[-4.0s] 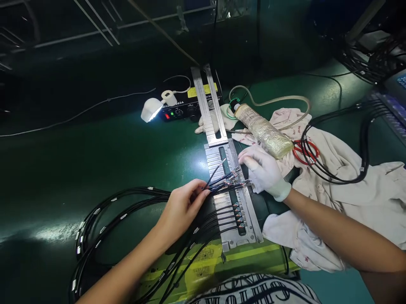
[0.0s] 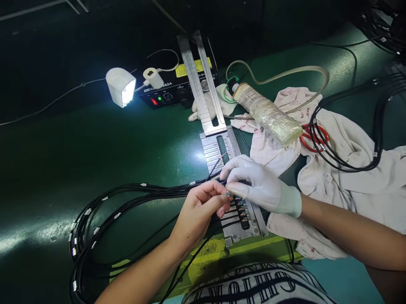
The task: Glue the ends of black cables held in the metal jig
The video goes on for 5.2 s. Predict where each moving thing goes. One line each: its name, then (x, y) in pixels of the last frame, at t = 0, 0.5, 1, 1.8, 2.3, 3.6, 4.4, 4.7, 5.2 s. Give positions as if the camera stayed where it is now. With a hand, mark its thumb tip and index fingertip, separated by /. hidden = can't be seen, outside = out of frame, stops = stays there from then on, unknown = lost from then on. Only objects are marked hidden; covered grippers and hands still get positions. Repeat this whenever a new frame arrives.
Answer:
left hand: (231, 196)/(228, 199) (230, 196)/(226, 200) (225, 192)/(230, 190) (216, 176)/(220, 177) (220, 189)/(234, 174) (223, 193)/(233, 177) stops
right hand: (227, 185)/(232, 194) (226, 185)/(232, 195) (238, 193)/(247, 197) (236, 161)/(236, 168) (234, 159)/(239, 174) (232, 164)/(239, 178) stops

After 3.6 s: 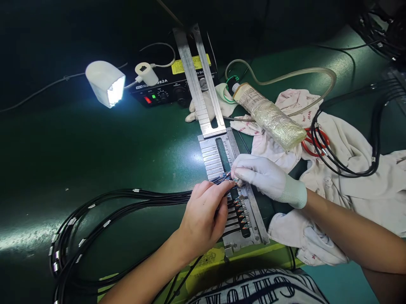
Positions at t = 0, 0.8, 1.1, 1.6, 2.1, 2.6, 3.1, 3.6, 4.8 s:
left hand: (224, 201)/(236, 185) (223, 202)/(237, 184) (223, 203)/(237, 188) (224, 202)/(236, 186) (223, 202)/(237, 188) (222, 195)/(233, 187) (224, 198)/(230, 194) (226, 194)/(233, 191) (222, 198)/(240, 191)
right hand: (234, 170)/(241, 185) (234, 171)/(239, 185) (234, 171)/(239, 185) (234, 172)/(241, 186) (234, 172)/(240, 186) (242, 160)/(246, 164) (243, 167)/(245, 170) (236, 174)/(242, 182) (236, 174)/(243, 187)

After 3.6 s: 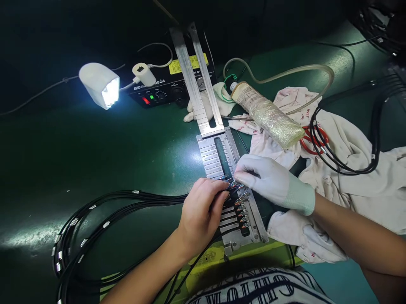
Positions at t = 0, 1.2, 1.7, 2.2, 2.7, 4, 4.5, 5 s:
left hand: (225, 194)/(231, 190) (221, 197)/(238, 191) (216, 183)/(218, 179) (214, 182)/(215, 183) (214, 184)/(218, 186) (214, 191)/(224, 183) (215, 189)/(224, 184) (215, 188)/(219, 187)
right hand: (234, 173)/(240, 182) (234, 173)/(242, 186) (238, 170)/(249, 182) (242, 175)/(251, 180) (233, 175)/(233, 177) (223, 170)/(228, 178) stops

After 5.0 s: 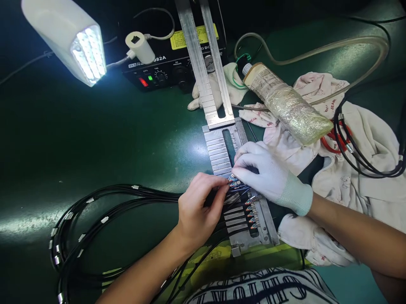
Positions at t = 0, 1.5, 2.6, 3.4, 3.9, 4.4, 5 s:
bundle of black cables with white labels: (129, 192) (87, 215) (116, 211) (126, 208) (119, 214) (119, 211) (121, 214)
left hand: (225, 188)/(230, 187) (230, 203)/(238, 214) (233, 205)/(238, 210) (238, 197)/(241, 187) (243, 195)/(243, 194) (240, 189)/(237, 191) (254, 191)/(252, 200)
right hand: (234, 167)/(240, 177) (234, 193)/(239, 204) (252, 174)/(251, 184) (258, 175)/(263, 182) (252, 177)/(257, 186) (249, 173)/(255, 185) (248, 178)/(256, 191)

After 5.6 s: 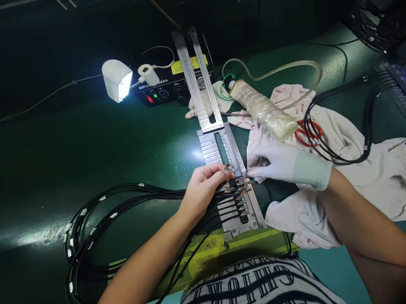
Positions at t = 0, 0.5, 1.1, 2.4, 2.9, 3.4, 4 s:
left hand: (231, 171)/(234, 178) (241, 177)/(238, 176) (242, 175)/(239, 180) (239, 176)/(234, 178) (240, 177)/(236, 179) (239, 177)/(236, 181) (207, 153)/(207, 148)
right hand: (247, 169)/(251, 170) (240, 168)/(248, 174) (237, 169)/(244, 176) (238, 168)/(238, 171) (241, 174)/(238, 166) (241, 173)/(239, 167) (238, 169)/(234, 159)

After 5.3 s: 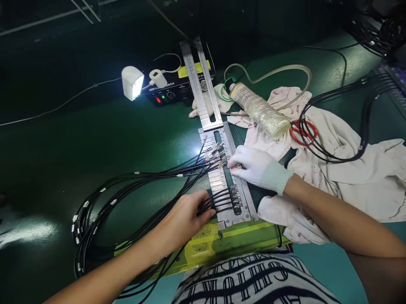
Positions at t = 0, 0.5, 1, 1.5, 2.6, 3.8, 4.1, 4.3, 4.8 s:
bundle of black cables with white labels: (170, 257) (179, 256) (174, 241) (172, 242) (174, 234) (175, 231) (174, 231) stops
left hand: (214, 210)/(207, 212) (222, 214)/(210, 222) (209, 202)/(206, 213) (227, 194)/(218, 200) (226, 188)/(225, 192) (226, 181)/(220, 186) (226, 183)/(220, 188) (225, 184)/(221, 188) (224, 176)/(220, 188)
right hand: (232, 169)/(231, 168) (232, 169)/(230, 168) (229, 167)/(230, 171) (221, 182)/(231, 196) (216, 182)/(229, 197) (221, 171)/(237, 186) (220, 174)/(235, 185) (220, 174)/(233, 186) (227, 160)/(238, 174)

